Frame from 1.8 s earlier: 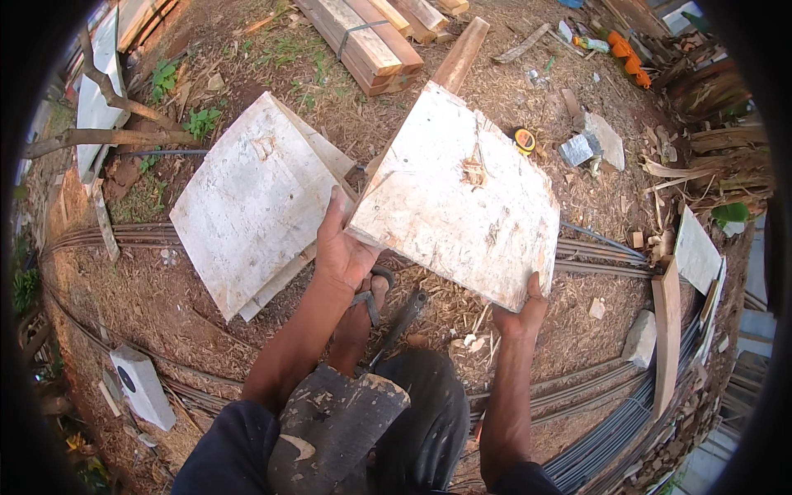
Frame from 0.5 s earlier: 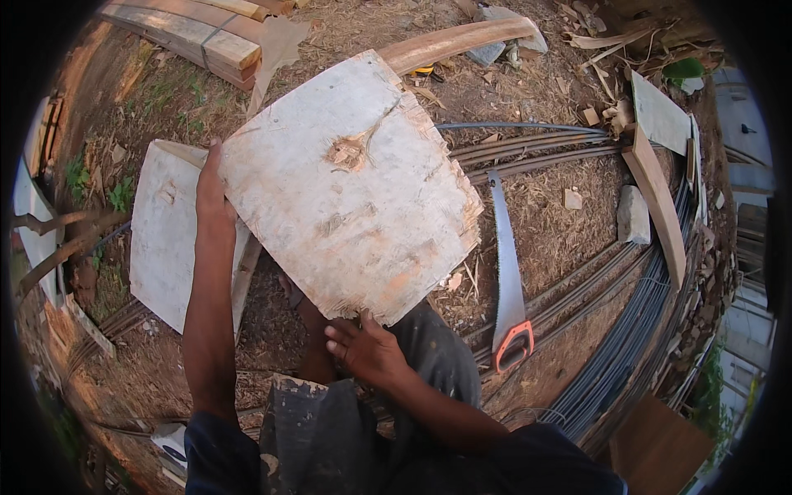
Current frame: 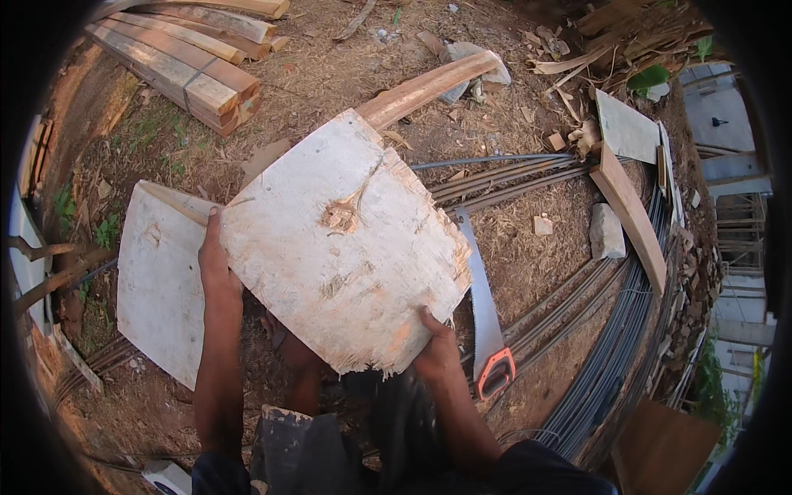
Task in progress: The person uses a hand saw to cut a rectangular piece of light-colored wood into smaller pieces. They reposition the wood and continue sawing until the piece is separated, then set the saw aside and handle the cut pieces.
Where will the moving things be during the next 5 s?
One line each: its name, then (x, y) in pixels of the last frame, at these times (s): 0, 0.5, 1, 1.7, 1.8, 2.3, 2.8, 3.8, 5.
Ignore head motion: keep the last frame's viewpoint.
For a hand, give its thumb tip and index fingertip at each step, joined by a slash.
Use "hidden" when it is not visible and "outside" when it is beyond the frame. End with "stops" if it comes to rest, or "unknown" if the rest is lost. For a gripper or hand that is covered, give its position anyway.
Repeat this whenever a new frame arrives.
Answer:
white plywood board with ragged edge: (344, 245) (377, 213) (393, 179) (404, 179) (407, 180) (406, 176) (406, 175) (432, 122) (428, 55)
left hand: (218, 211)/(237, 209) (260, 173)/(264, 170) (310, 261)/(311, 263) (320, 295)/(317, 289) (319, 295)/(316, 290) (316, 293)/(313, 288) (312, 293)/(309, 287) (324, 297)/(321, 289) (157, 375)/(164, 370)
right hand: (431, 305)/(410, 299) (460, 277)/(434, 269) (433, 235)/(411, 234) (430, 233)/(412, 226) (434, 229)/(412, 221) (423, 221)/(414, 210) (422, 222)/(416, 210) (500, 178)/(499, 156) (227, 248)/(233, 223)

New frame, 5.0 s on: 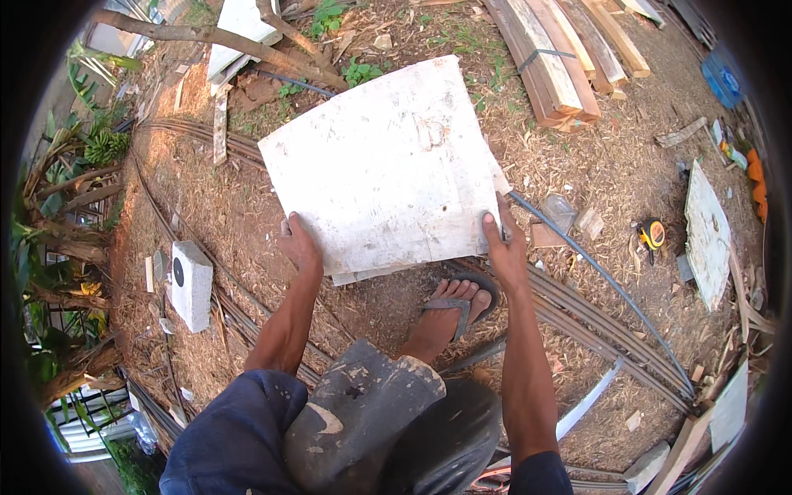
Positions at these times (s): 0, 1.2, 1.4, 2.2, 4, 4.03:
white plywood panel with wooden batten: (381, 173) (297, 249) (289, 270) (297, 300) stops
stained white plywood panel with batten: (398, 192) (398, 192) (398, 192) (388, 203) (564, 328) (565, 331)
left hand: (293, 215)/(299, 215) (236, 286)/(239, 283) (233, 313)/(238, 320) (321, 229)/(326, 234) (596, 252)/(598, 226) (590, 258)/(595, 232)
right hand: (484, 215)/(497, 197) (372, 282)/(393, 253) (346, 300)/(367, 274) (490, 202)/(488, 204) (455, 355)/(438, 350) (456, 361)/(440, 354)

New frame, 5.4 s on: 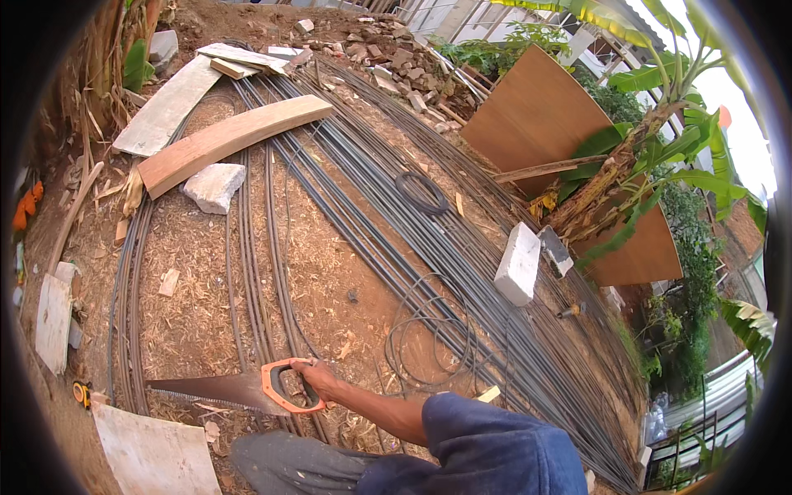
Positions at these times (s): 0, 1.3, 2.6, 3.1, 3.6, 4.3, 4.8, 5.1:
hand saw with orange handle: (247, 390) (144, 391) (160, 414) (155, 397) (129, 376) (136, 266) (146, 307) (151, 313)
left hand: outside (160, 456)/(149, 451) (173, 467)/(152, 456) (172, 462)/(154, 453) outside outside outside outside
right hand: (291, 362)/(293, 368) (172, 396)/(167, 377) (192, 424)/(184, 408) (190, 406)/(187, 398) (154, 386)/(152, 375) (131, 310)/(127, 290) (182, 391)/(164, 368) (209, 426)/(190, 406)

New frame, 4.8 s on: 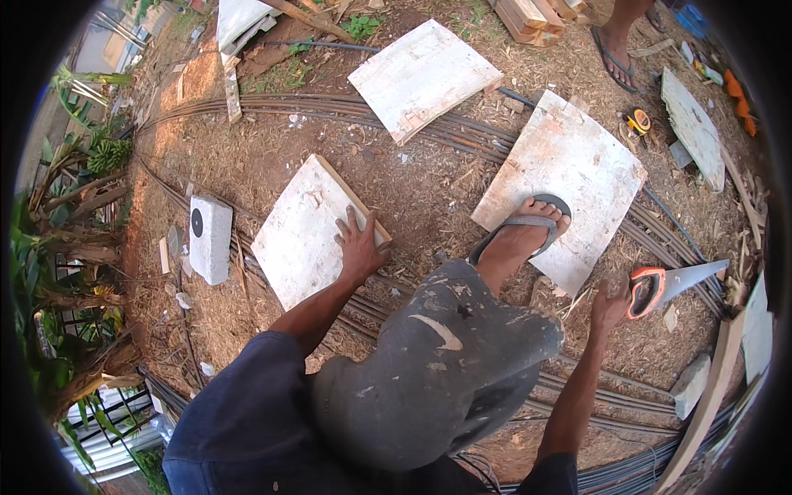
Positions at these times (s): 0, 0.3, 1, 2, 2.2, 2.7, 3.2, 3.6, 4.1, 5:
white plywood panel with wooden batten: (314, 231) (314, 231) (314, 231) (314, 231) (314, 231) (314, 231) (277, 206) (368, 171) (595, 141) (595, 141)
smaller white plywood panel with batten: (423, 79) (423, 79) (423, 79) (423, 79) (423, 79) (423, 79) (423, 79) (423, 79) (423, 79) (418, 45)
claw hammer with dark handle: hidden hidden (472, 259) (472, 259) (472, 259) (494, 241) (535, 310) (546, 311) (568, 359) (556, 338)
left hand: (389, 250)/(372, 212) (358, 269)/(336, 229) (334, 296)/(327, 258) (348, 293)/(332, 271) (339, 296)/(318, 276) (330, 296)/(318, 269) (243, 258)/(236, 243) (281, 158)/(291, 160) (455, 144)/(444, 140) (366, 72)/(364, 71)
right hand: (603, 277)/(628, 272) (560, 274)/(584, 266) (523, 328)/(531, 321) (473, 256)/(470, 250) (470, 262)/(464, 252) (467, 245)/(472, 240) (575, 283)/(572, 284) (589, 291)/(588, 290) (608, 343)/(606, 337) (598, 319)/(596, 316)

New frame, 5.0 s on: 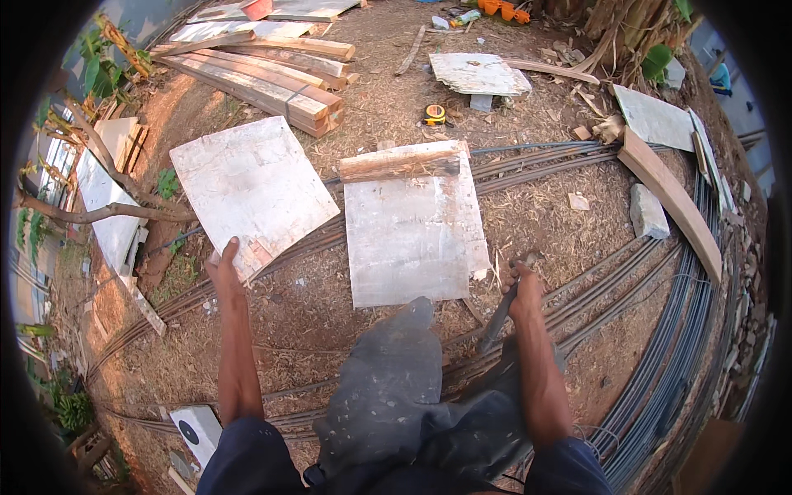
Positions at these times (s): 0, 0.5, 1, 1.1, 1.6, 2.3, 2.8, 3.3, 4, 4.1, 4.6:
stained white plywood panel with batten: (476, 235) (476, 235) (476, 235) (476, 235) (476, 235) (476, 235) (476, 235) (476, 235) (476, 235) (476, 235) (435, 229)
smaller white plywood panel with batten: (254, 196) (420, 225) (412, 241) (415, 240) (397, 247) (397, 247) (397, 247) (397, 247) (397, 247) (397, 247) (400, 271)
claw hammer with dark handle: (507, 303) (518, 296) (522, 298) (509, 301) (454, 293) outside (577, 461) (623, 389) (408, 262) (406, 254) (430, 284)
left hand: (234, 237)/(233, 237) (354, 269)/(374, 244) (387, 290)/(386, 258) (381, 262)/(368, 234) (348, 243)/(349, 247) (300, 385)/(286, 377) (387, 431)/(347, 388) (453, 260)/(427, 258) (423, 152)/(405, 160) (430, 155)/(409, 161) (440, 159)/(409, 171)
right hand: (517, 261)/(515, 262) (533, 262)/(534, 263) (518, 276)/(516, 274) (502, 280)/(501, 278) (447, 274)/(452, 268) outside outside (625, 367)/(621, 386) (426, 236)/(414, 253) (425, 228)/(412, 250) (449, 257)/(429, 254)

